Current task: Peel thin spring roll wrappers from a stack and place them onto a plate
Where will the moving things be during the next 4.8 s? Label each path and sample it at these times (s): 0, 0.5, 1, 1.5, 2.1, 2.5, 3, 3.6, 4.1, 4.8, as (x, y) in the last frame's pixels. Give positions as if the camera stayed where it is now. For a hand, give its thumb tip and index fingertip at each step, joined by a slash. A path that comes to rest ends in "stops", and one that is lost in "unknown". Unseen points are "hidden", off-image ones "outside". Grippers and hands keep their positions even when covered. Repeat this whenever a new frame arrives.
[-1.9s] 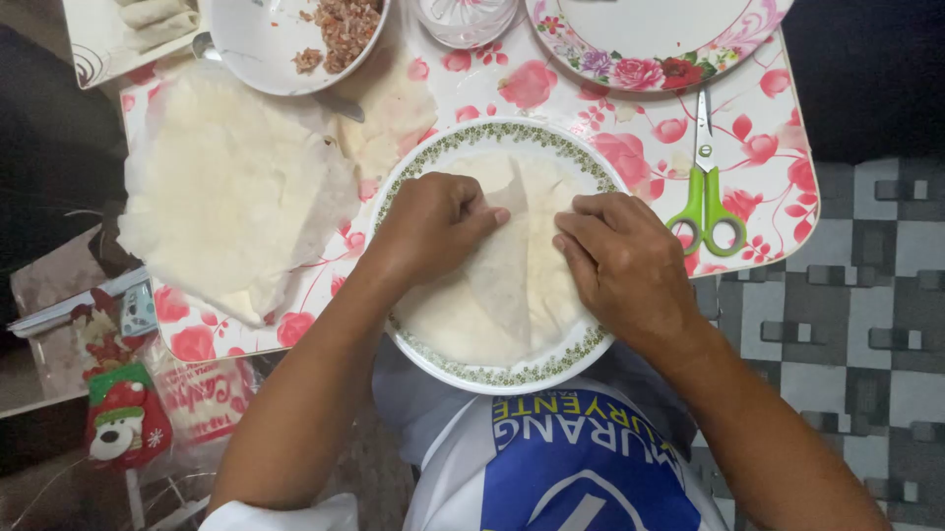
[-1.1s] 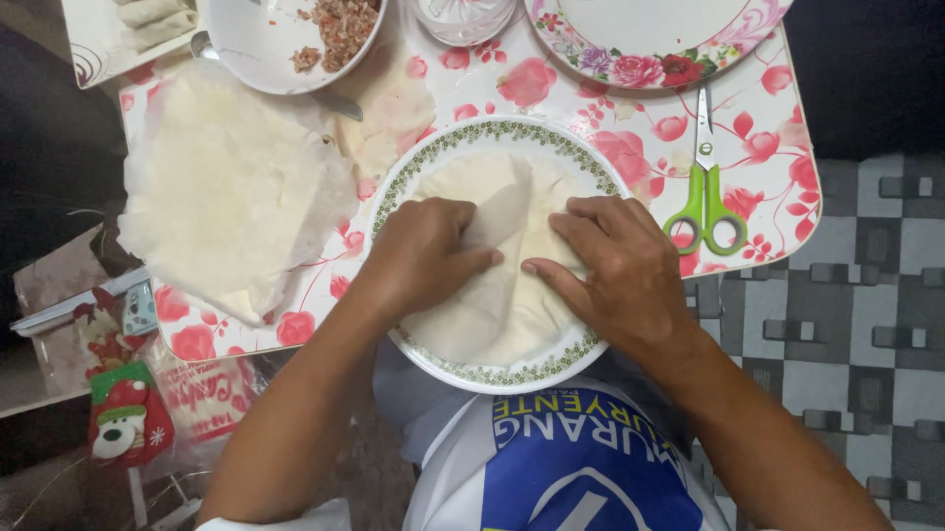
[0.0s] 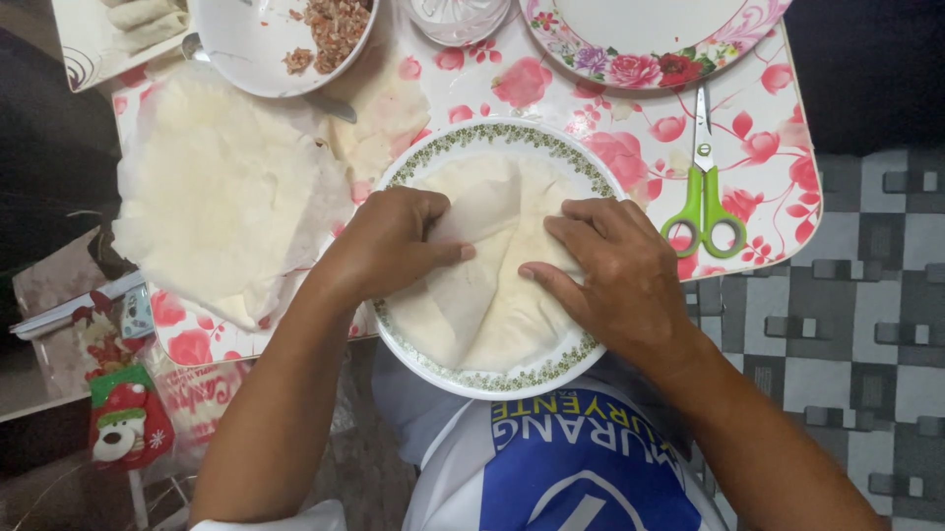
thin round spring roll wrapper: (487, 251) (484, 272) (487, 263) (496, 260) (492, 260) (481, 262) stops
left hand: (457, 247)/(445, 240) (473, 253)/(457, 253) (516, 209)/(493, 209) (493, 208)/(479, 224) (476, 222)/(460, 234) (450, 218)/(438, 237) (443, 216)/(433, 233) (450, 218)/(435, 237) (454, 225)/(443, 236) (497, 448)/(516, 440)
right hand: (525, 259)/(547, 220) (523, 259)/(541, 214) (526, 264)/(539, 217) (526, 261)/(543, 213) (526, 261)/(541, 212) (527, 260)/(533, 222) (522, 258)/(539, 216) (526, 261)/(541, 231) (528, 267)/(530, 229) (515, 311)/(515, 283)

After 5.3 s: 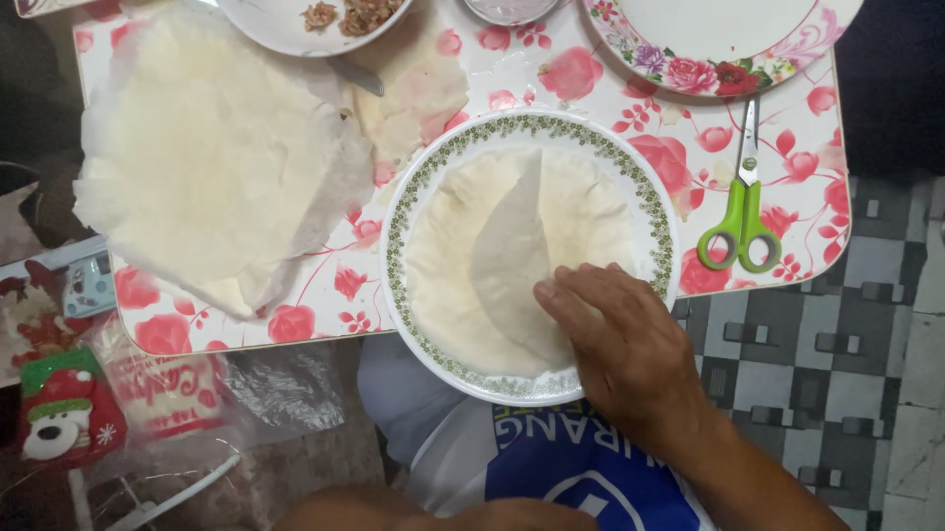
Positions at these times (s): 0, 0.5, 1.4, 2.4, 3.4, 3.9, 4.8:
thin round spring roll wrapper: (520, 260) (497, 271) (479, 279) (512, 275) (533, 222) (545, 209) (587, 197)
left hand: (561, 514)/(593, 519) (449, 392)/(453, 366) (408, 305)/(427, 306) (408, 280)/(405, 275) (459, 293)/(443, 263) stops
right hand: (578, 318)/(548, 293) (552, 296)/(558, 280) (473, 354)/(467, 320) (606, 319)/(588, 238) (563, 205)/(578, 201) (574, 182)/(584, 166) (631, 176)/(633, 189)

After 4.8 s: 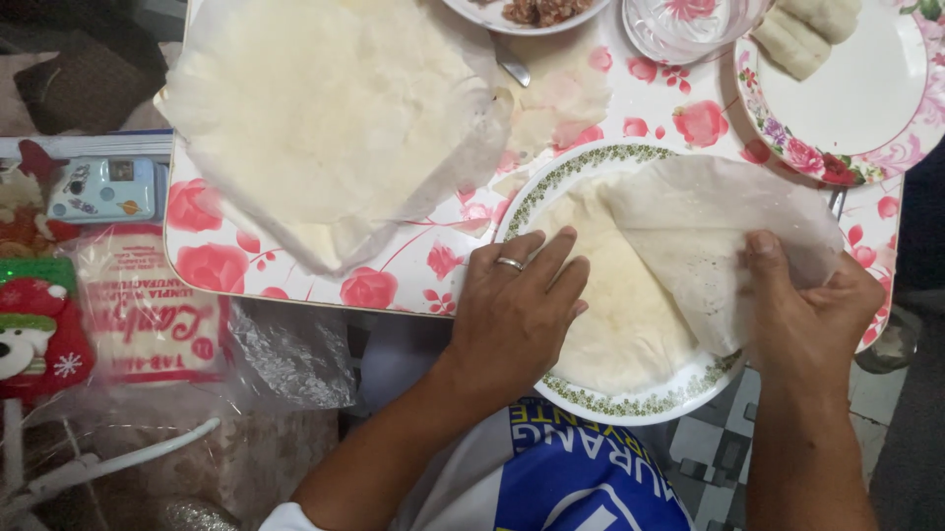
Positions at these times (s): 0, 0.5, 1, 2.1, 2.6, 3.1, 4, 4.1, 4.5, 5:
thin round spring roll wrapper: (706, 239) (755, 242) (842, 238) (686, 301) (745, 305) (707, 301) (690, 310) (693, 311) (703, 319) (714, 321)
left hand: (576, 301)/(577, 265) (580, 300)/(578, 265) (580, 301)/(581, 267) (638, 299)/(628, 245) (750, 393)/(751, 337) (667, 355)/(658, 322) (659, 343)/(651, 317) (665, 342)/(656, 314) (677, 372)/(672, 325) (696, 384)/(700, 339)
right hand: (761, 231)/(754, 243) (820, 249)/(812, 250) outside/(932, 292) (759, 310)/(764, 279) (776, 367)/(747, 313) (701, 386)/(716, 357) (651, 416)/(698, 358) (653, 418)/(701, 359) (687, 410)/(707, 363) (698, 401)/(710, 364)

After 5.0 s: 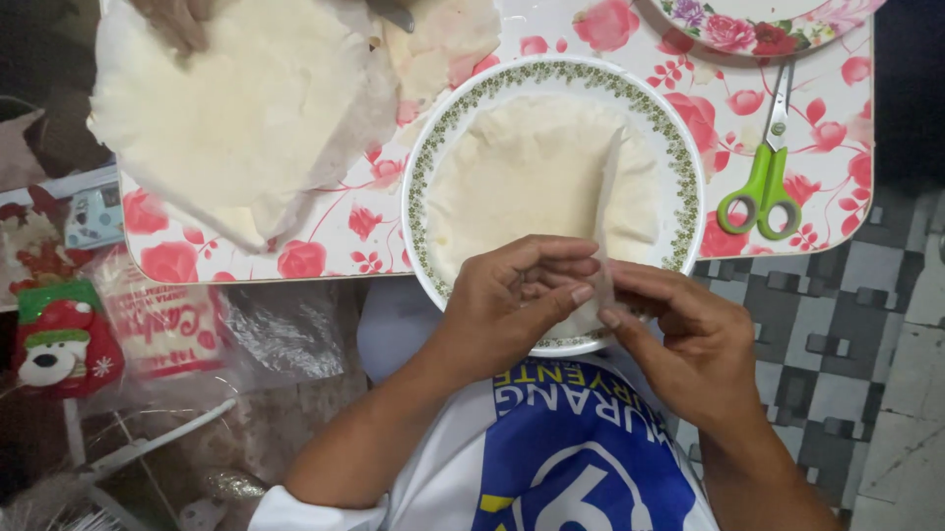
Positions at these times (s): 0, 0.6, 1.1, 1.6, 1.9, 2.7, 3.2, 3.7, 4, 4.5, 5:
thin round spring roll wrapper: (605, 229) (609, 223) (601, 224) (614, 241) (636, 244) (633, 241) (603, 280) (606, 282) (605, 280) (609, 272) (607, 271)
left hand: (587, 296)/(593, 250) (566, 288)/(580, 250) (538, 282)/(547, 243) (567, 324)/(578, 287) (567, 327)/(573, 287) (506, 302)/(504, 266) (547, 379)/(541, 330) (595, 382)/(595, 346) (642, 390)/(644, 353) (668, 388)/(668, 347) (689, 382)/(680, 344)
right hand: (604, 316)/(611, 275) (636, 304)/(657, 282) (605, 315)/(614, 314) (669, 322)/(674, 321) (695, 332)/(698, 328) (687, 324)/(710, 309) (602, 374)/(604, 376) (634, 380)/(640, 346) (658, 377)/(661, 342) (707, 362)/(680, 346) (679, 367)/(664, 353)

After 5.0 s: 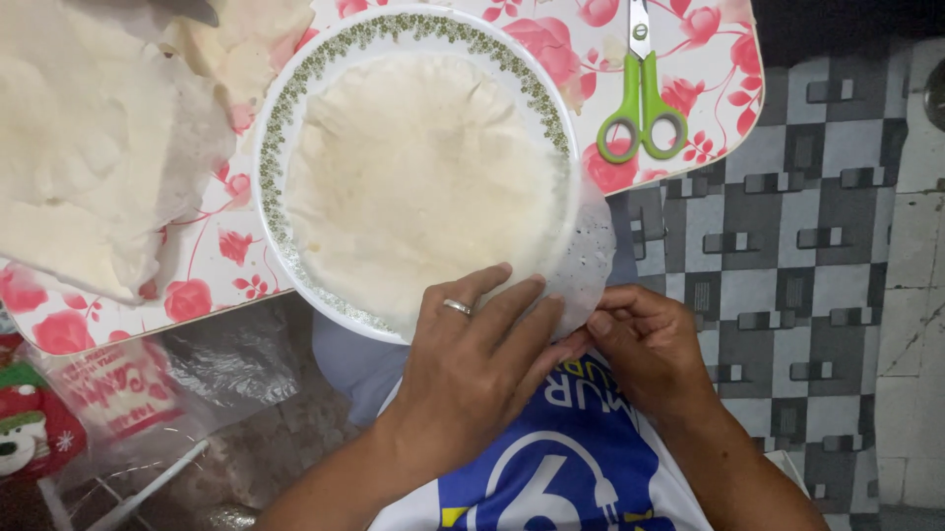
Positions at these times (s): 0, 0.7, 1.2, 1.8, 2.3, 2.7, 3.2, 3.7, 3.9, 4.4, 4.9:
thin round spring roll wrapper: (487, 240) (475, 240) (476, 237) (478, 237) (478, 237) (474, 239) (467, 244) (467, 244) (463, 243) (461, 239) (455, 239)
left hand: (577, 344)/(557, 306) (545, 338)/(534, 309) (537, 340)/(527, 311) (528, 339)/(521, 319) (538, 355)/(520, 319) (526, 346)/(518, 331) (500, 351)/(501, 343) (523, 358)/(510, 346) (537, 351)/(518, 321) (535, 319)/(524, 306) (523, 340)/(514, 317)
right hand: (592, 321)/(579, 308) (559, 325)/(558, 325) (556, 330)/(554, 328) (568, 322)/(559, 315) (568, 306)/(565, 318) (547, 330)/(544, 336) (550, 331)/(546, 322) (561, 318)/(562, 308) (551, 321)/(552, 313) (537, 332)/(533, 319) (536, 341)/(534, 316)

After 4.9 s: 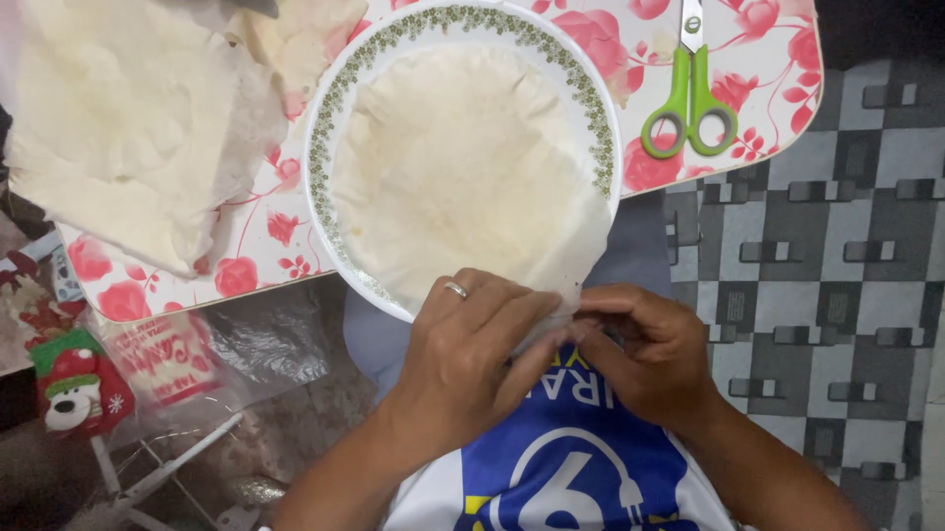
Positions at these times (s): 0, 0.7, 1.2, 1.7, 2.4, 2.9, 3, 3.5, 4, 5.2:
thin round spring roll wrapper: (496, 226) (488, 231) (485, 229) (481, 230) (468, 227) (463, 227) (463, 228) (466, 240) (465, 241) (484, 249)
left hand: (561, 327)/(554, 303) (511, 318)/(521, 289) (526, 333)/(525, 294) (508, 324)/(522, 291) (491, 329)/(499, 292) (476, 317)/(485, 288) (484, 323)/(490, 291) (505, 346)/(503, 307) (507, 346)/(502, 306) (540, 349)/(532, 324)
right hand: (570, 331)/(569, 307) (570, 324)/(579, 278) (558, 318)/(570, 250) (591, 298)/(616, 235) (545, 275)/(541, 263) (556, 265)/(556, 251) (557, 266)/(557, 254) (560, 277)/(561, 263) (592, 299)/(612, 278) (571, 338)/(572, 318)

